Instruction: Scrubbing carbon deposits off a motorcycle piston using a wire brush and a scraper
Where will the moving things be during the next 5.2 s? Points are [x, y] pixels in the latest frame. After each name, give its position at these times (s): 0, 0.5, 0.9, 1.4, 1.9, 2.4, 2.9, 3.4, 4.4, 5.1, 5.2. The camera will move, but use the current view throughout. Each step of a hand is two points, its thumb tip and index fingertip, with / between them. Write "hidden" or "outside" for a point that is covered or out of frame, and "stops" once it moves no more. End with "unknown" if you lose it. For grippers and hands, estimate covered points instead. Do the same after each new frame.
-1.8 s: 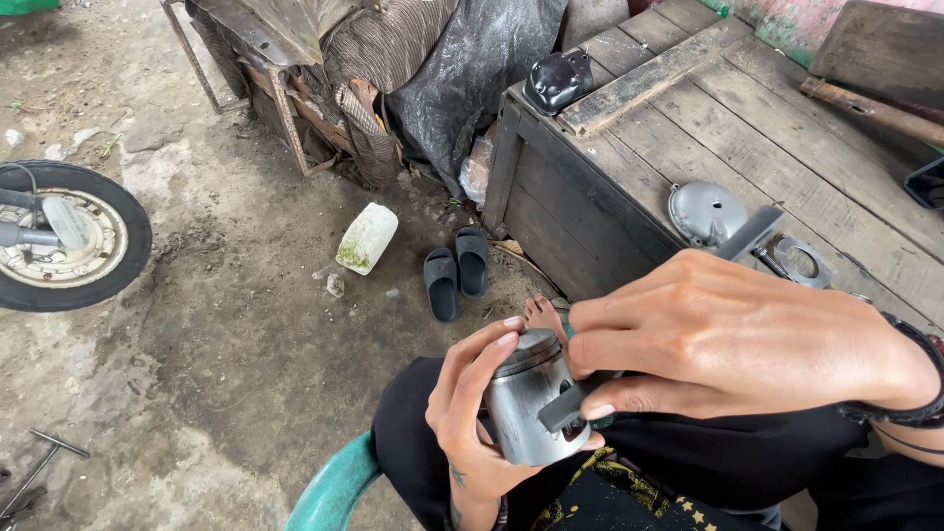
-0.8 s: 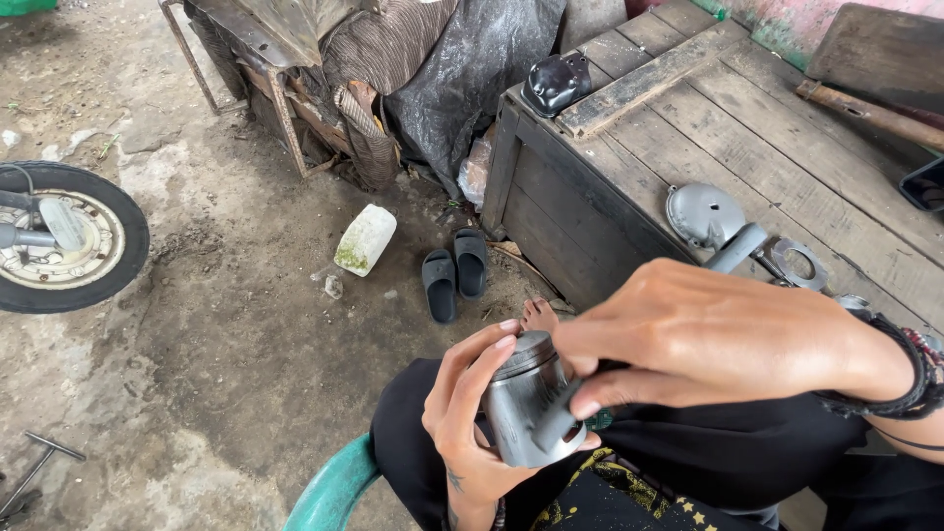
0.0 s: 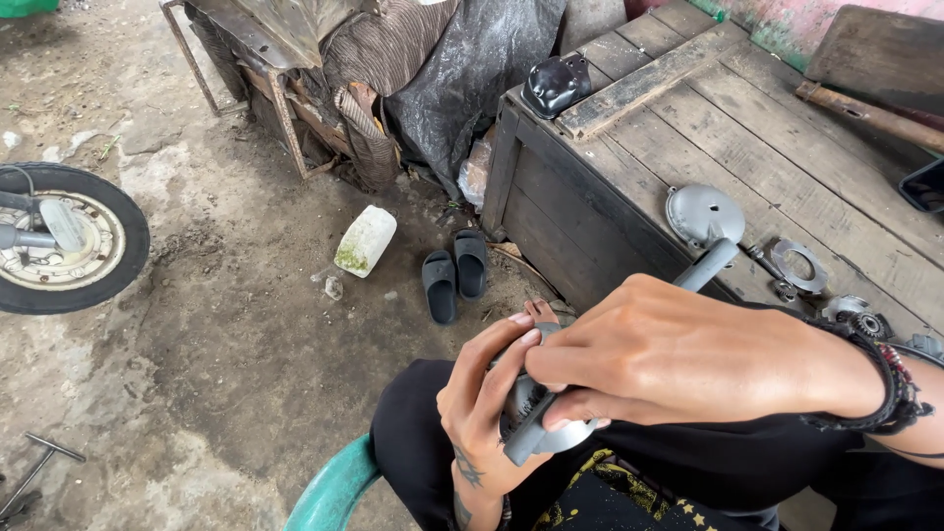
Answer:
silver metal piston: [549, 395] [528, 401] [547, 393] [528, 399] [538, 402] [536, 404] [535, 391] [544, 387] [541, 392] [554, 400] [554, 400]
gray-handled wire brush: [543, 416] [581, 389] [560, 405] [576, 420] [580, 407] [572, 389] [571, 365] [569, 375] [595, 426] [570, 382] [564, 384]
left hand: [592, 400]/[533, 337] [594, 436]/[507, 341] [598, 413]/[530, 334] [583, 432]/[518, 343] [578, 444]/[524, 348] [595, 444]/[525, 347] [592, 414]/[517, 335] [574, 392]/[532, 337] [573, 423]/[533, 347] [605, 425]/[538, 352] [606, 420]/[538, 350]
right hand: [547, 417]/[599, 382] [587, 398]/[616, 366] [561, 415]/[590, 379] [578, 428]/[613, 392] [583, 421]/[612, 382] [579, 395]/[607, 354] [584, 371]/[656, 343] [583, 382]/[657, 354] [603, 434]/[665, 398] [582, 387]/[653, 360] [578, 388]/[646, 362]

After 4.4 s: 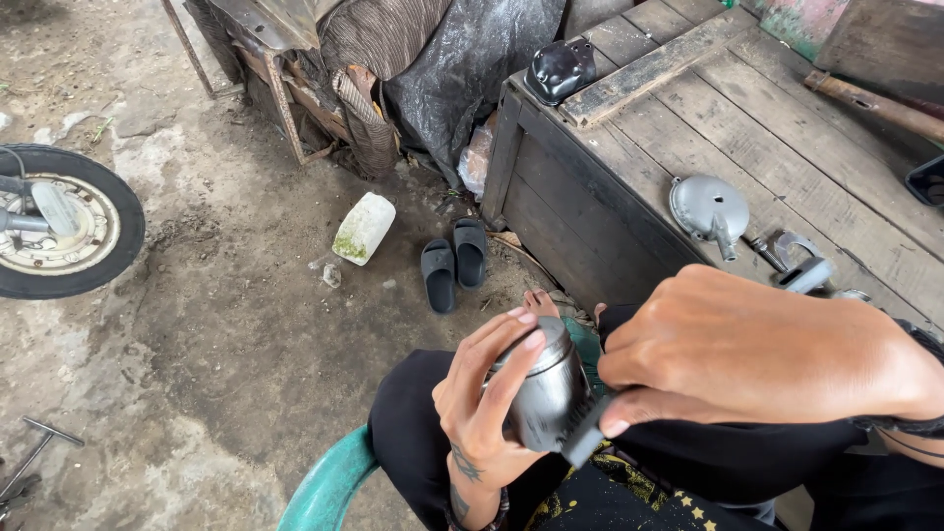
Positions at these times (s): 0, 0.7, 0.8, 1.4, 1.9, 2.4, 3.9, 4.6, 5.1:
silver metal piston: [544, 386] [558, 394] [557, 395] [553, 398] [562, 392] [564, 397] [568, 374] [602, 307] [563, 329]
gray-handled wire brush: [597, 420] [574, 377] [567, 378] [584, 367] [567, 381] [573, 381] [628, 244] [602, 369] hidden
left hand: [578, 419]/[537, 340] [610, 421]/[541, 346] [610, 415]/[542, 343] [607, 424]/[539, 343] [613, 417]/[549, 341] [622, 428]/[557, 342] [638, 403]/[545, 307] [698, 317]/[695, 197] [739, 342]/[726, 319]
right hand: [605, 429]/[670, 393] [586, 382]/[660, 355] [582, 382]/[652, 357] [598, 371]/[665, 352] [581, 386]/[660, 362] [592, 384]/[668, 360] [608, 328]/[642, 274] [585, 305]/[561, 315] [572, 303]/[538, 332]

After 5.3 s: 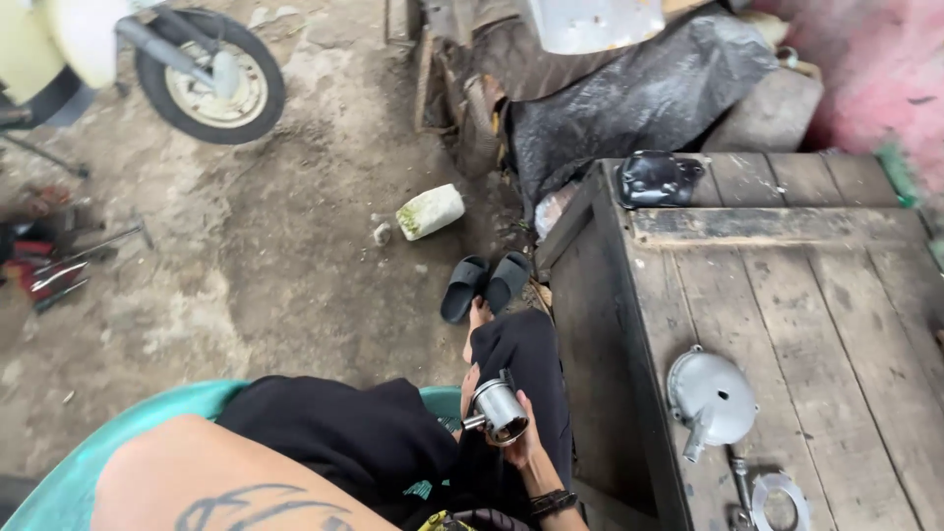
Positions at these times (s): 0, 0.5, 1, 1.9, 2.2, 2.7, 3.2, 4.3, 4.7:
silver metal piston: [500, 409] [474, 388] [447, 383] [231, 467] outside outside [20, 509] [85, 529] outside
gray-handled wire brush: hidden hidden hidden [297, 493] [275, 464] [272, 459] [223, 459] [111, 516] [233, 520]
left hand: [535, 414]/[534, 381] [458, 389]/[453, 360] outside/[343, 530] [140, 515]/[105, 474] outside outside/[82, 496] outside/[73, 464] outside/[115, 481] outside/[118, 494]
right hand: [519, 390]/[481, 401] [492, 367]/[455, 363] [468, 367]/[421, 366] [343, 361]/[307, 389] [270, 419]/[284, 464] [283, 427]/[253, 414] [221, 467]/[236, 441] outside/[102, 456] outside/[242, 486]

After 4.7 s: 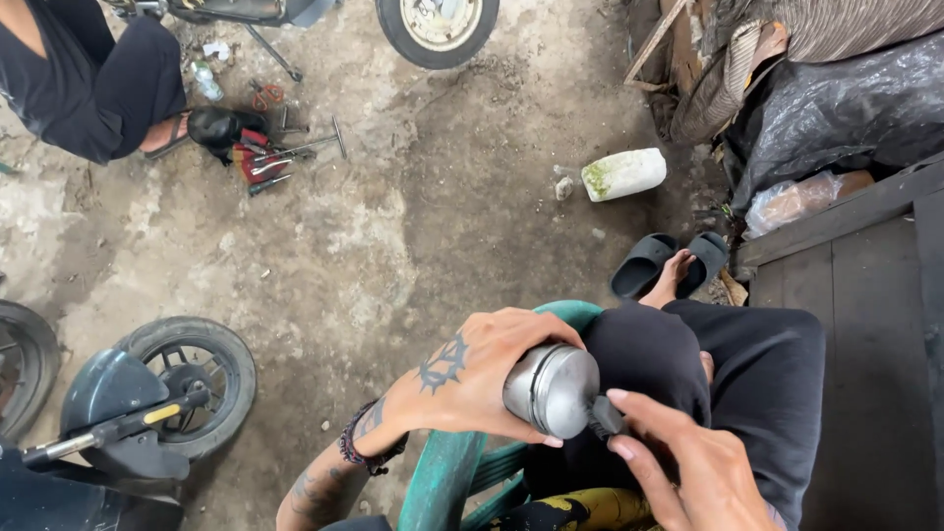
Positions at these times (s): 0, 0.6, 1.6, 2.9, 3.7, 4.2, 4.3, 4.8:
gray-handled wire brush: [609, 420] [573, 449] [624, 434] [696, 361] [656, 377] [666, 359] [657, 394] [676, 362]
left hand: [569, 448]/[580, 358] [550, 434]/[582, 361] [556, 423]/[580, 360] [566, 444]/[572, 346] [565, 449]/[578, 356] stops
right hand: [623, 446]/[620, 389] [591, 459]/[576, 426] [617, 439]/[592, 405] [723, 379]/[681, 350] [658, 398]/[614, 398] [691, 364]/[650, 359] [647, 424]/[611, 419] [680, 384]/[637, 376]

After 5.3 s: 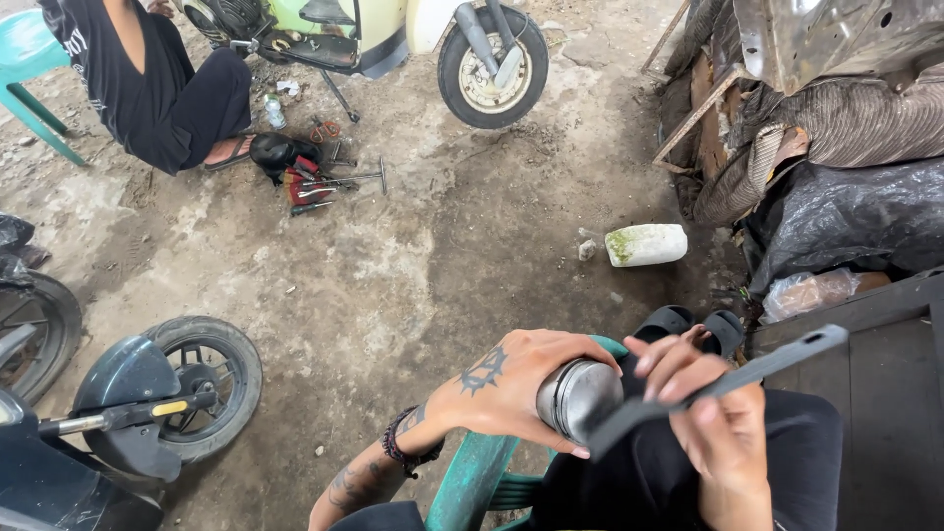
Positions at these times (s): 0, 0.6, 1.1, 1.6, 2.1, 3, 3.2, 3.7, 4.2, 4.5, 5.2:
right hand: [703, 407]/[664, 401] [701, 393]/[685, 387] [715, 383]/[699, 371] [742, 378]/[689, 383] [714, 392]/[681, 388] [712, 392]/[681, 386] [710, 395]/[679, 395] [717, 395]/[682, 389] [718, 399]/[683, 397] [714, 401]/[680, 402] [719, 395]/[683, 397]

